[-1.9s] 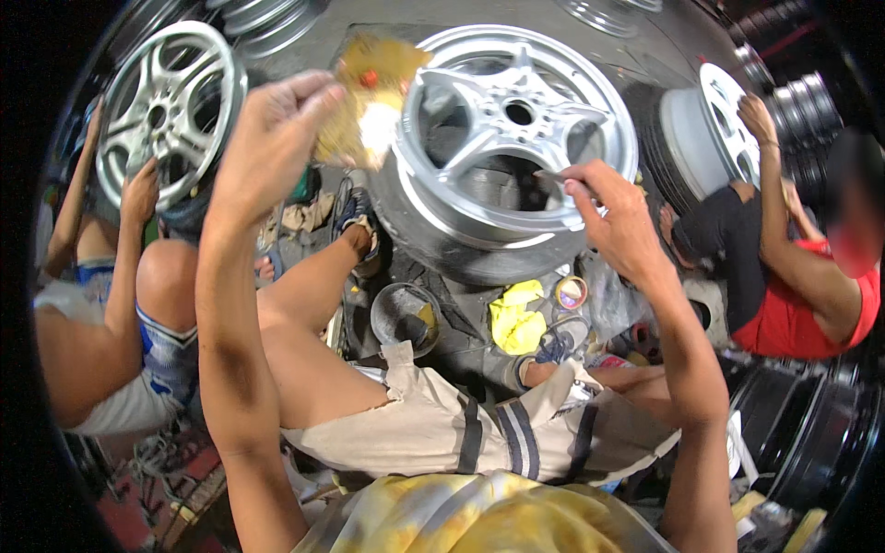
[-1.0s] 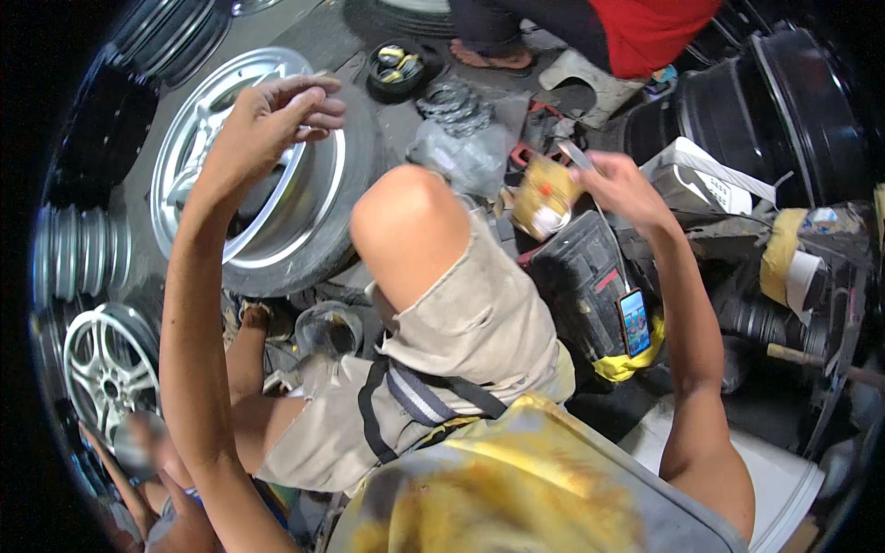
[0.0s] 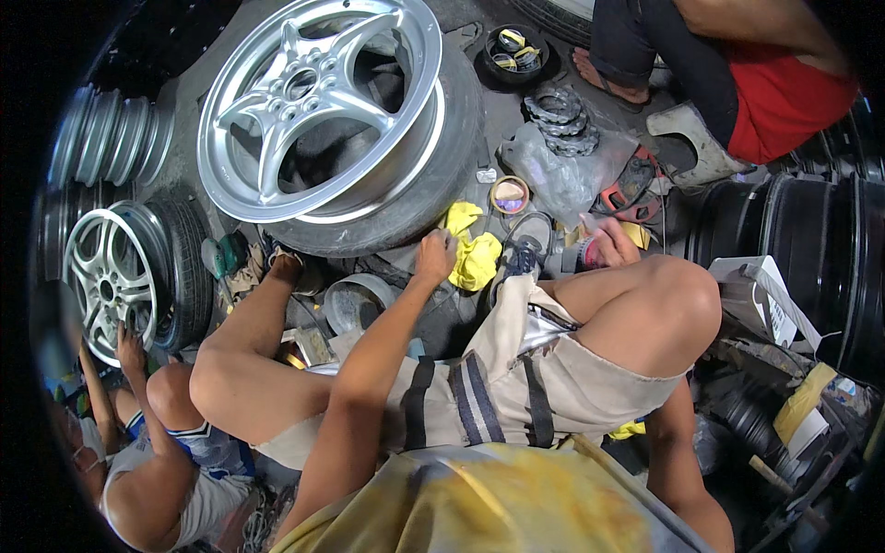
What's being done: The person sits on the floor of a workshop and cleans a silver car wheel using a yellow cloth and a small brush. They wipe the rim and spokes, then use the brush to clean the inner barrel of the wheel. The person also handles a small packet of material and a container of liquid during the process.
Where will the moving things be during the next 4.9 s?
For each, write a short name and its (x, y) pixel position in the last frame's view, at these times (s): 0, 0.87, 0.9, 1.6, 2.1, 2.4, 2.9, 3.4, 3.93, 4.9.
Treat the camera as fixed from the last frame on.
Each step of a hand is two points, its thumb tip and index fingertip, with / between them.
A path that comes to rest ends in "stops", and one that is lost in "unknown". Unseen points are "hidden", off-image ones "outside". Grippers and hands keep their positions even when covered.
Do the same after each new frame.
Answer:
yellow cloth: (472, 249) (515, 245) (516, 245) (466, 262) (321, 244) (208, 287) (196, 262) (196, 264) (199, 249) (204, 240)
round clear plastic tub: (358, 306) (358, 306) (358, 306) (358, 306) (358, 306) (358, 306) (358, 306) (363, 308) (444, 261) (450, 253)
left hand: (456, 238)/(449, 241) (524, 254)/(522, 257) (527, 257)/(523, 261) (490, 224)/(475, 217) (317, 203)/(301, 188) (205, 248)/(181, 243) (168, 270)/(169, 258) (170, 267)/(172, 253) (171, 243)/(177, 236) (183, 228)/(190, 221)
right hand: (597, 233)/(592, 234) (541, 246)/(552, 261) (544, 247)/(556, 262) (587, 191)/(584, 181) (536, 130)/(539, 121) (415, 270)/(413, 262) (377, 307)/(378, 299) (389, 287)/(394, 284) (466, 234)/(465, 228) (446, 255)/(444, 238)

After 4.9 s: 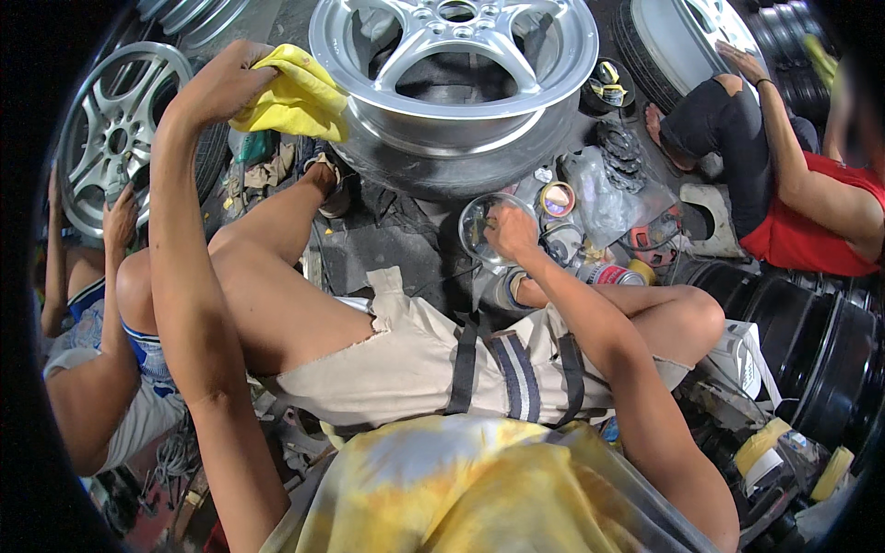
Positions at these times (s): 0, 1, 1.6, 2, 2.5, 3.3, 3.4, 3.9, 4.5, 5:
yellow cloth: (295, 95) (303, 99) (302, 111) (294, 115) (305, 112) (301, 112) (306, 110) (296, 109) (323, 165) (386, 236)
small piece of sandpaper: hidden hidden hidden hidden (509, 203) (492, 209) (487, 210) (503, 212) (485, 228) (482, 226)
left hand: (274, 71)/(280, 71) (277, 74)/(293, 74) (279, 77)/(298, 74) (271, 81)/(290, 82) (282, 76)/(302, 76) (285, 76)/(300, 79) (288, 76)/(304, 80) (272, 83)/(291, 85) (319, 150)/(327, 141) (379, 272)/(353, 239)
right hand: (489, 231)/(493, 214) (489, 227)/(496, 216) (493, 230)/(497, 218) (484, 247)/(499, 229) (516, 225)/(513, 221) (494, 221)/(509, 215) (488, 220)/(502, 212) (497, 213)/(505, 219) (491, 237)/(502, 230) (487, 229)/(491, 218)

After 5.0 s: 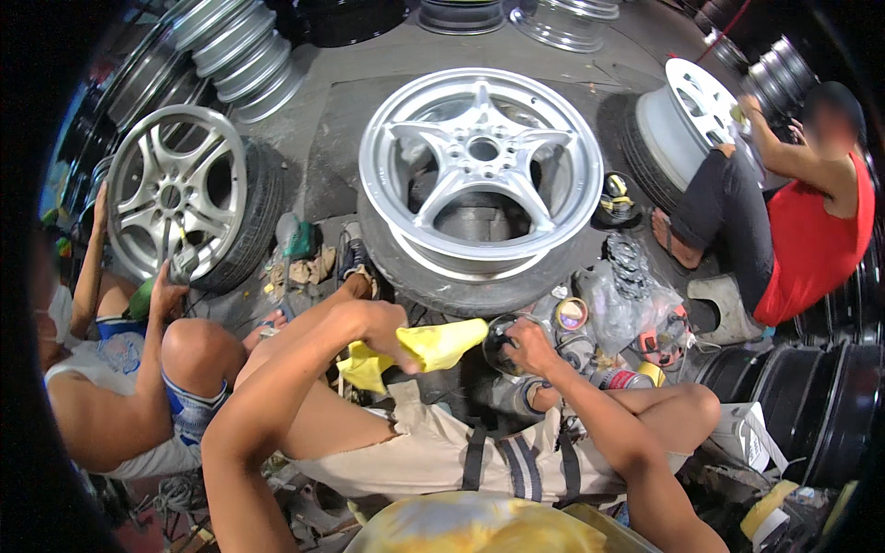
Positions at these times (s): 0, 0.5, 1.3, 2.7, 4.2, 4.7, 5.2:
yellow cloth: (419, 347) (436, 326) (481, 321) (402, 308) (351, 244) (362, 210) (373, 191)
small piece of sandpaper: (503, 340) (504, 333) (472, 348) (629, 300) (637, 290) (621, 301) (490, 329)
silver five-spoke wheel: (481, 162) (481, 162) (481, 162) (481, 162) (483, 244) (482, 235) (479, 228)
left hand: (411, 377)/(389, 346) (422, 321)/(423, 313) (476, 327)/(456, 316) (418, 285)/(405, 268) (356, 204)/(356, 206) (370, 168)/(367, 169) (367, 160)/(360, 161)
right hand: (508, 342)/(512, 333) (506, 341)/(512, 334) (476, 329)/(459, 321) (627, 297)/(631, 304) (643, 267)/(628, 273) (630, 279)/(614, 284) (501, 347)/(497, 332)

